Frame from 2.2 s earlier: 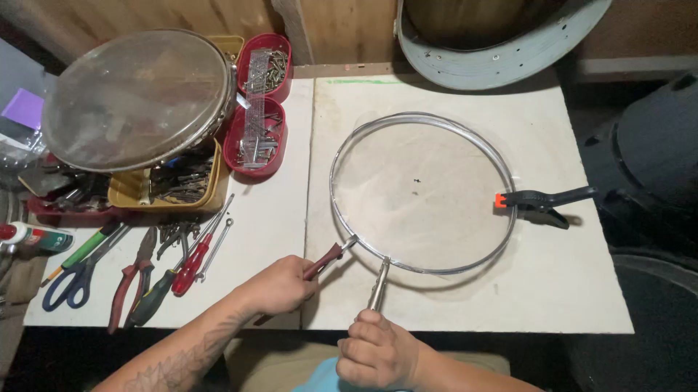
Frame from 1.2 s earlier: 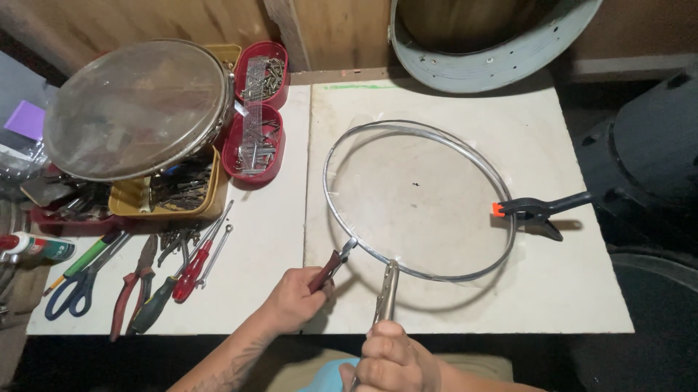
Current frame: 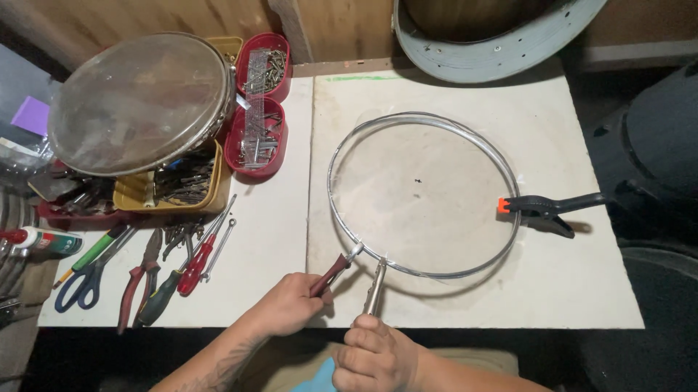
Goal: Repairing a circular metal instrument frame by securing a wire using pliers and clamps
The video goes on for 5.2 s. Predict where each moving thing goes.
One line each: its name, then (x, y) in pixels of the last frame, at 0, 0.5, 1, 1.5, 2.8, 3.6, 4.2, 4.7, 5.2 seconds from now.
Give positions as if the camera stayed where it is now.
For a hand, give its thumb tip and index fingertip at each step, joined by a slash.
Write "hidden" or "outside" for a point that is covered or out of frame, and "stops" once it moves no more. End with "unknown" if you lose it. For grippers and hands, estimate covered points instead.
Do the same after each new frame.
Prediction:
maroon-handled slip-joint pliers: (330, 275) (329, 273) (333, 274) (337, 274) (338, 276) (336, 274) (326, 265) (329, 269) (333, 261)
silver locking pliers: (373, 298) (371, 296) (372, 292) (374, 291) (373, 293) (373, 291) (374, 296) (384, 303) (389, 293)
left hand: (315, 303)/(319, 307) (317, 297)/(305, 295) (317, 301)/(321, 304) (320, 302)/(326, 305) (326, 304)/(319, 306) (322, 298)/(312, 298) (310, 294)/(300, 291) (319, 290)/(332, 293) (324, 291)/(333, 292)
right hand: (343, 363)/(349, 372) (338, 367)/(342, 367) (336, 350)/(342, 361) (337, 342)/(344, 358) (336, 346)/(344, 359) (337, 355)/(340, 361) (340, 357)/(344, 367) (339, 365)/(368, 382) (339, 352)/(367, 371)

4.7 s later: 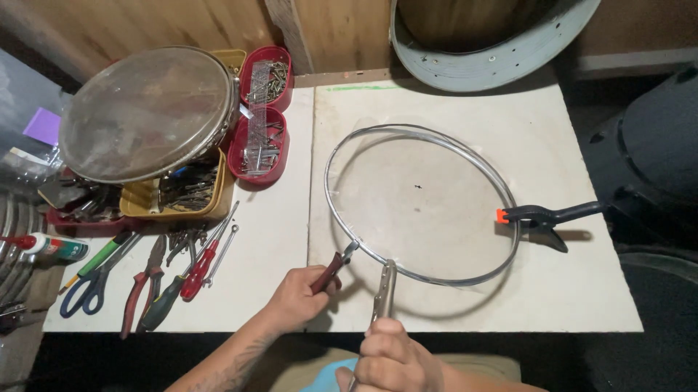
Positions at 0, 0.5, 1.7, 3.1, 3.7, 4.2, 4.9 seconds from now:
metal hoop with clear drumhead and attached clamp: (422, 204) (429, 198) (422, 191) stops
maroon-handled slip-joint pliers: (329, 273) (333, 266) (305, 262) stops
silver locking pliers: (383, 304) (387, 294) (354, 287) (373, 297) (380, 299) stops
left hand: (320, 294)/(332, 297) (324, 295)/(333, 296) (352, 307)/(353, 313) (365, 342)/(379, 322) (369, 346)/(380, 326) (373, 345)/(391, 311) (376, 340)/(389, 321)
right hand: (339, 365)/(367, 382) (339, 352)/(366, 370) (392, 306)/(395, 297) (410, 246)/(421, 260) (408, 243)/(418, 256) (408, 243)/(416, 257) (407, 245)/(413, 260)

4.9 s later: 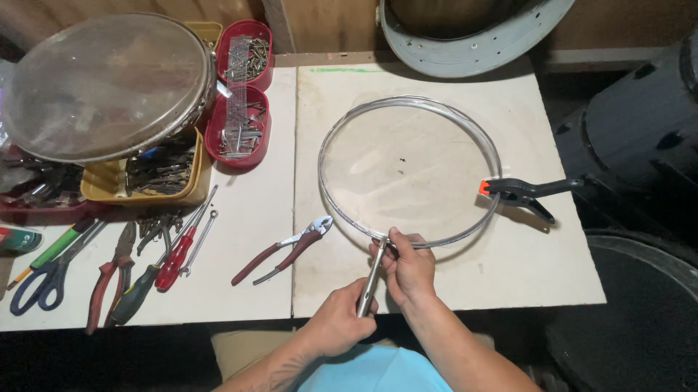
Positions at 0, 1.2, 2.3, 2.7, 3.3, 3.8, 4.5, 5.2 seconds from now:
maroon-handled slip-joint pliers: (290, 247) (290, 247) (290, 247) (290, 247) (290, 247) (290, 247) (298, 240) (332, 256)
silver locking pliers: (371, 280) (367, 280) (367, 281) (367, 281) (366, 281) (378, 273) (389, 285) (397, 282)
left hand: (365, 322)/(377, 304) (363, 316)/(364, 313) (361, 317)/(362, 315) (359, 317)/(359, 314) (360, 312)/(370, 306) (382, 274)/(360, 312) (291, 249)/(284, 271) (319, 281)/(343, 266)
right hand: (393, 229)/(400, 244) (389, 240)/(392, 249) (389, 239)/(395, 250) (388, 240)/(390, 249) (385, 272)/(389, 260) (353, 324)/(335, 325) (353, 333)/(369, 347) (356, 338)/(373, 351)

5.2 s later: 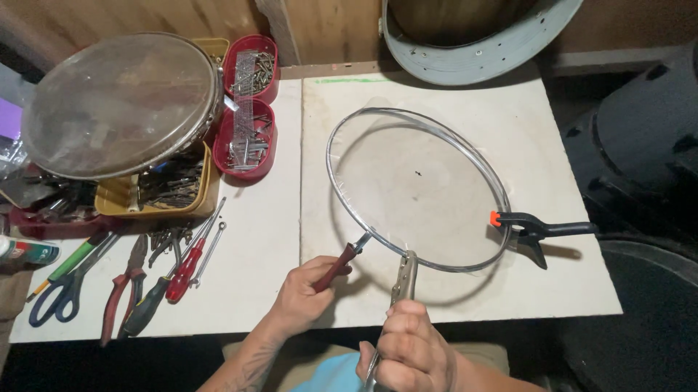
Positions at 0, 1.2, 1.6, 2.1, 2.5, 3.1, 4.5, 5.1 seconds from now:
metal hoop with clear drumhead and attached clamp: (419, 188) (415, 191) (418, 189) (415, 188) (417, 188) (415, 187) (414, 198) (412, 202)
maroon-handled slip-joint pliers: (337, 267) (339, 271) (338, 268) (344, 271) (344, 269) (352, 273) (313, 280) (319, 282)
silver locking pliers: (401, 294) (392, 293) (392, 289) (392, 288) (391, 283) (391, 285) (369, 302) (379, 310)
left hand: (325, 292)/(349, 275) (327, 295)/(349, 283) (325, 296)/(338, 299) (333, 295)/(354, 280) (328, 294)/(326, 303) (337, 296)/(360, 277) (296, 315)/(313, 314) (300, 312)/(320, 303)
right hand: (361, 351)/(378, 364) (350, 348)/(373, 362) (351, 339)/(371, 355) (350, 341)/(371, 358) (350, 337)/(372, 351) (347, 339)/(370, 356) (333, 359)/(340, 366) (336, 358)/(363, 382)

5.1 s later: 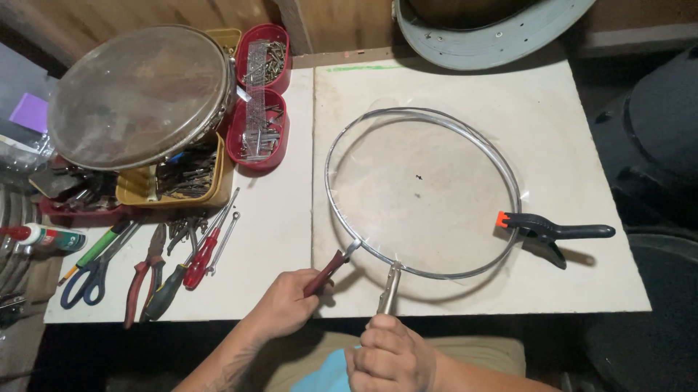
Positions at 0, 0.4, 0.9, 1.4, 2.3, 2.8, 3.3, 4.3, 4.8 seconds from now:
maroon-handled slip-joint pliers: (328, 272) (334, 272) (330, 266) (324, 270) (331, 278) (336, 278) (342, 280) (345, 282) (336, 280)
left hand: (310, 301)/(330, 294) (321, 297)/(336, 295) (315, 292)/(323, 295) (307, 299)/(298, 301) (315, 310)/(318, 314) (325, 307)/(310, 310) (319, 312)/(325, 314) (330, 308)/(318, 312) (317, 309)/(335, 306)
right hand: (343, 349)/(370, 373) (355, 365)/(385, 374) (348, 358)/(368, 373) (342, 353)/(349, 365) (342, 358)/(350, 364) (341, 344)/(349, 358) (339, 346)/(345, 354) (337, 346)/(342, 353) (342, 352)/(358, 370)

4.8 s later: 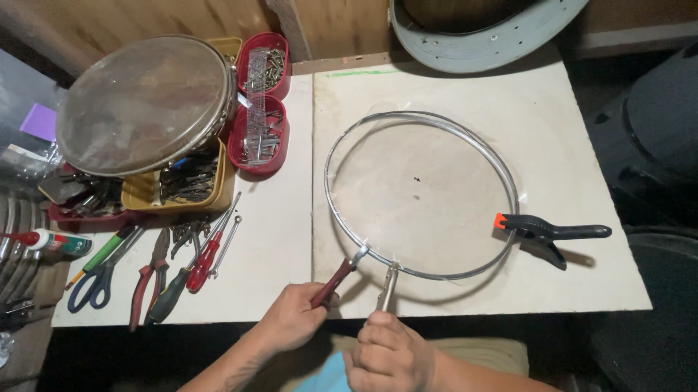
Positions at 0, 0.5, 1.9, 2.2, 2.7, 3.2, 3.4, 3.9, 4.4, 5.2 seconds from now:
metal hoop with clear drumhead and attached clamp: (422, 194) (420, 198) (432, 170) (432, 170) (432, 170) (432, 170) (432, 170) (432, 170) (432, 170) (433, 149)
maroon-handled slip-joint pliers: (336, 281) (336, 281) (305, 241) (305, 241) (371, 258) (361, 281) (352, 289) (299, 242) (277, 229) (275, 238)
silver locking pliers: (386, 301) (403, 307) (345, 271) (336, 261) (328, 255) (328, 255) (328, 255) (337, 256) (314, 257) (314, 257)
left hand: (317, 310)/(335, 307) (323, 306)/(336, 307) (300, 271)/(298, 254) (300, 273)/(297, 254) (335, 292)/(347, 278) (336, 288)/(358, 293) (335, 282)/(335, 304) (284, 257)/(288, 243) (301, 235)/(292, 218) (378, 243)/(370, 227)
right hand: (340, 351)/(356, 368) (361, 374)/(388, 378) (328, 314)/(330, 257) (337, 269)/(336, 248) (391, 214)/(381, 233) (361, 246)/(357, 270) (348, 262)/(358, 281) (370, 267)/(367, 270) (500, 225)/(496, 234) (439, 253)/(454, 249)

